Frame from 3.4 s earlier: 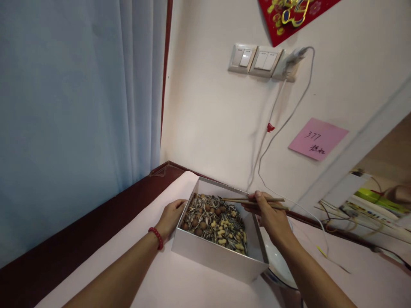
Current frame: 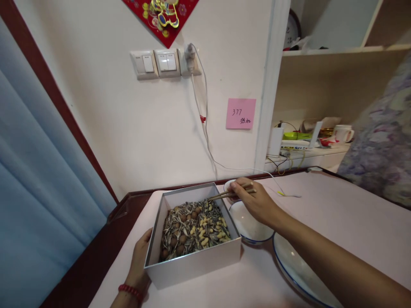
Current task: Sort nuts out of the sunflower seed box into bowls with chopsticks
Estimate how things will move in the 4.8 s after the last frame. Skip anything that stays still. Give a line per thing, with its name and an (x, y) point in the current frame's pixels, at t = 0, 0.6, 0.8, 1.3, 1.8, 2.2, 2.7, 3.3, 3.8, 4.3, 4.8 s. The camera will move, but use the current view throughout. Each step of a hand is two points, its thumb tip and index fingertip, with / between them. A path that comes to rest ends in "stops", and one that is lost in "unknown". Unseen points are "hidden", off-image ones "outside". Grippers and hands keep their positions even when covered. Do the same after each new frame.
pair of wooden chopsticks: (232, 193) (333, 213) (320, 201) (219, 195) (217, 197) (216, 198) (261, 200) (306, 203) (219, 198) (219, 198) (317, 205)
right hand: (230, 182)/(231, 194) (335, 197)/(324, 204) (321, 189)/(309, 196) (215, 189)/(219, 198) (213, 190)/(218, 199) (212, 192)/(218, 202) (261, 193)/(254, 200) (309, 193)/(296, 199) (215, 190)/(219, 200) (215, 190)/(220, 200) (318, 195)/(305, 201)

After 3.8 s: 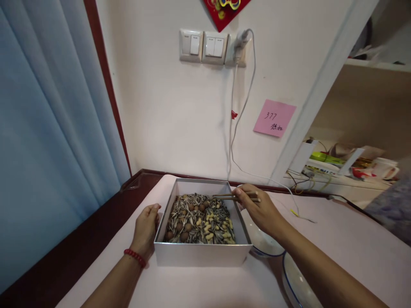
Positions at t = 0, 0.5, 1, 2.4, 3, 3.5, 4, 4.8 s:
pair of wooden chopsticks: (236, 197) (236, 197) (358, 236) (242, 213) (266, 224) (294, 238) (244, 218) (355, 250)
right hand: (236, 188)/(235, 199) (234, 187)/(235, 200) (365, 227)/(339, 228) (245, 201)/(240, 213) unknown

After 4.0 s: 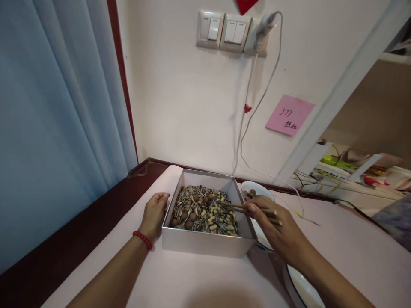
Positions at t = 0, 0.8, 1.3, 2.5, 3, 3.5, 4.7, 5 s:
pair of wooden chopsticks: (252, 211) (371, 252) (354, 246) (280, 221) (398, 273) (298, 228) (317, 232) (381, 254)
right hand: (248, 204)/(249, 218) (371, 246)/(342, 235) (368, 242)/(340, 233) (281, 211)/(270, 217) outside/(380, 258) (305, 221)/(289, 223) (326, 225)/(306, 225) (400, 248)/(368, 244)

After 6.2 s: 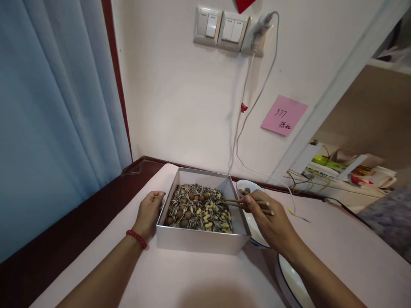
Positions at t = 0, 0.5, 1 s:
pair of wooden chopsticks: (246, 204) (283, 221) (387, 256)
right hand: (245, 195)/(247, 210) (290, 215)/(275, 219) (400, 251)/(355, 235)

